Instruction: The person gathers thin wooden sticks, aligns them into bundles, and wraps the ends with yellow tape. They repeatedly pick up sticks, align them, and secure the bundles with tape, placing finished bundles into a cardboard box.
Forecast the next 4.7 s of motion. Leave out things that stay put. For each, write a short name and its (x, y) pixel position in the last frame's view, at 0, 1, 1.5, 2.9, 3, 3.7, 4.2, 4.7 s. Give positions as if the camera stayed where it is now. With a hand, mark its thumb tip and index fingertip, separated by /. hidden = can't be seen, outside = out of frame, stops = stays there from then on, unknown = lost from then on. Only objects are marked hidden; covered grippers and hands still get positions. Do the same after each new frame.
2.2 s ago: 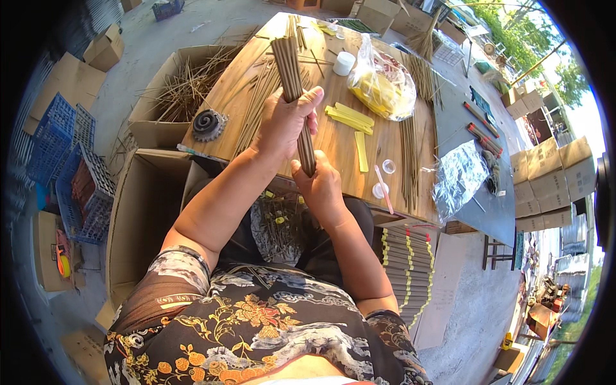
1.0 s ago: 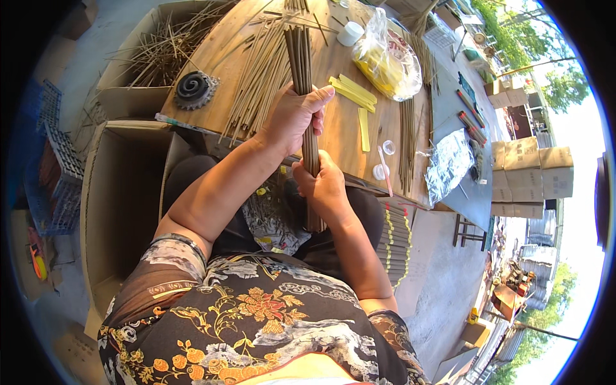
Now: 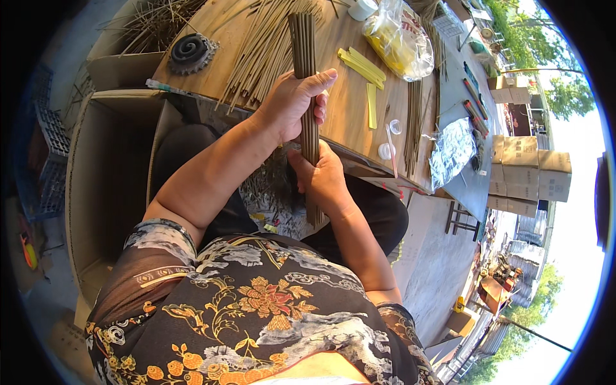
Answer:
bundle of thin wooden sticks: (309, 120) (308, 123) (307, 132) (303, 129) (301, 128) (300, 127) (299, 123) (298, 118)
left hand: (334, 74)/(324, 87) (328, 69)/(328, 80) (317, 59)/(319, 74) (322, 65)/(315, 74) (319, 62)/(311, 73) (322, 67)/(312, 77) (322, 65)/(317, 72) (325, 71)/(319, 77)
right hand: (291, 153)/(300, 158) (290, 154)/(297, 165) (296, 160)/(312, 176) (288, 165)/(294, 174) (288, 164)/(293, 174) (282, 160)/(293, 171) (283, 162)/(290, 174) (277, 155)/(288, 160)

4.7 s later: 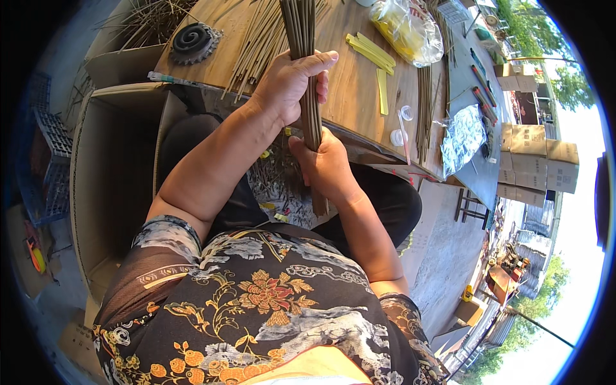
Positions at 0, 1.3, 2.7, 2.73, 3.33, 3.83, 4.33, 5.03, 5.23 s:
bundle of thin wooden sticks: (309, 104) (307, 103) (307, 116) (307, 116) (302, 117) (312, 112) (313, 119) (312, 101) (314, 104)
left hand: (336, 55)/(329, 62) (328, 53)/(323, 58) (324, 39)/(317, 55) (325, 40)/(317, 56) (322, 45)/(314, 56) (338, 59)/(324, 72) (335, 53)/(327, 67) (333, 53)/(326, 69) (332, 51)/(323, 74)
right hand: (288, 143)/(299, 148) (290, 138)/(300, 147) (294, 151)/(300, 163) (291, 151)/(299, 162) (284, 152)/(301, 163) (296, 146)/(306, 157) (305, 146)/(317, 161) (301, 138)/(307, 139) (296, 141)/(305, 145)

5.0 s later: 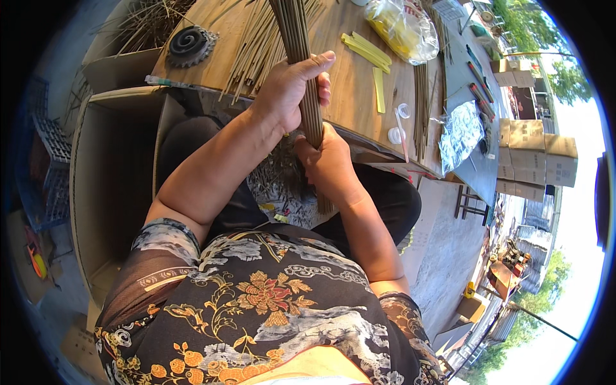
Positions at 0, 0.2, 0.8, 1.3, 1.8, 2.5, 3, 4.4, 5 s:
bundle of thin wooden sticks: (309, 101) (311, 104) (307, 95) (299, 95) (311, 88) (306, 84) (276, 68) (283, 84) (287, 81)
left hand: (329, 53)/(322, 69) (328, 51)/(320, 73) (323, 47)/(316, 63) (300, 23)/(297, 45) (327, 51)/(320, 75) (324, 47)/(323, 73) (274, 9)/(271, 35) (284, 17)/(280, 33) (293, 23)/(290, 39)
right hand: (299, 138)/(305, 138) (294, 141)/(303, 145) (300, 133)/(312, 133) (293, 141)/(298, 137) (297, 131)/(306, 135) (314, 125)/(324, 124) (334, 156)/(341, 156) (284, 133)/(293, 134) (290, 132)/(302, 133)

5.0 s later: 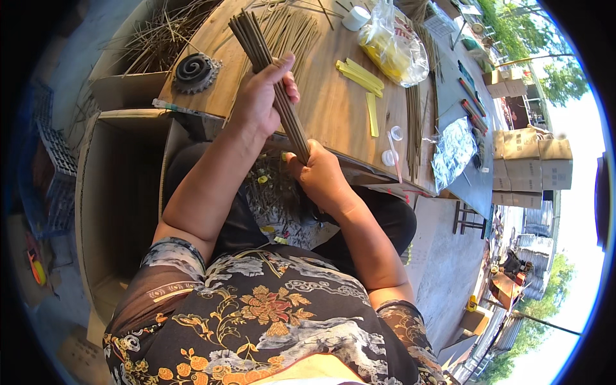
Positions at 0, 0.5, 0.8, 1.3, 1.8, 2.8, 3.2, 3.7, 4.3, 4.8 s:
bundle of thin wooden sticks: (286, 111) (289, 114) (286, 118) (279, 125) (294, 110) (291, 112) (292, 105) (296, 107) (296, 108) (289, 108)
left hand: (291, 56)/(289, 71) (302, 65)/(298, 75) (285, 52)/(279, 64) (258, 36)/(261, 49) (301, 67)/(299, 87) (284, 54)/(293, 86) (288, 58)/(297, 90) (294, 62)/(298, 90) (297, 64)/(300, 92) (278, 50)/(285, 81)
right hand: (289, 158)/(300, 159) (282, 163)/(293, 167) (281, 168)/(293, 171) (286, 184)/(296, 185) (292, 154)/(302, 155) (286, 157)/(295, 161) (299, 141)/(319, 128) (302, 137)/(312, 136) (302, 137)/(307, 138) (309, 145)/(314, 147)

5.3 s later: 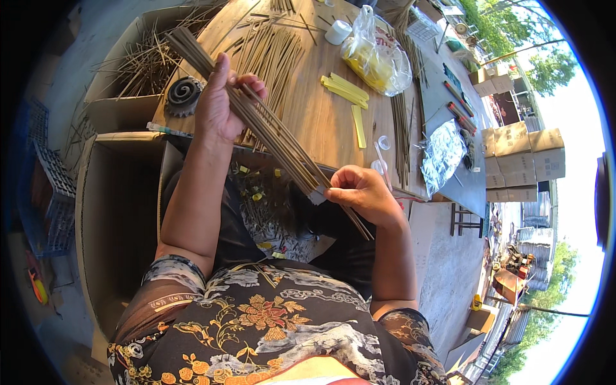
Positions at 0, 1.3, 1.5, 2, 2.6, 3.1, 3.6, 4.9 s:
bundle of thin wooden sticks: (255, 120) (244, 116) (247, 119) (294, 155) (323, 199) (330, 228) (343, 251) (362, 207)
left hand: (221, 57)/(228, 81) (233, 61)/(233, 88) (239, 62)/(237, 90) (305, 110)/(295, 136) (338, 145)/(327, 181) (363, 197)/(343, 225) (382, 225)/(354, 258) (505, 106)/(465, 143)
right hand: (328, 195)/(334, 191) (272, 89)/(276, 88) (275, 90)/(278, 82) (277, 197)/(275, 191) (295, 237)/(308, 245) (301, 263)/(314, 270) (307, 282)/(317, 285) (309, 237)/(306, 231)

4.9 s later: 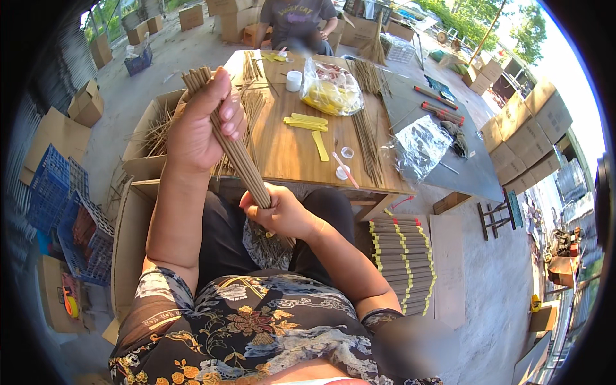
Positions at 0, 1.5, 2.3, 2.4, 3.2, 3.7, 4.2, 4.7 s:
bundle of thin wooden sticks: (241, 159) (261, 124) (246, 161) (246, 158) (224, 167) (220, 148) (203, 152) (207, 151)
left hand: (217, 71)/(223, 94) (267, 72)/(261, 89) (251, 117)/(248, 131) (251, 120)/(248, 130) (221, 129)/(223, 137) (207, 110)/(211, 120) (189, 119)/(193, 129) (196, 120)/(198, 133)
right hand: (249, 210)/(247, 206) (253, 154)/(261, 160) (239, 186)/(250, 195) (240, 184)/(249, 192) (229, 202)/(239, 203) (235, 195)/(247, 192) (257, 156)/(268, 155) (266, 152)/(274, 154)

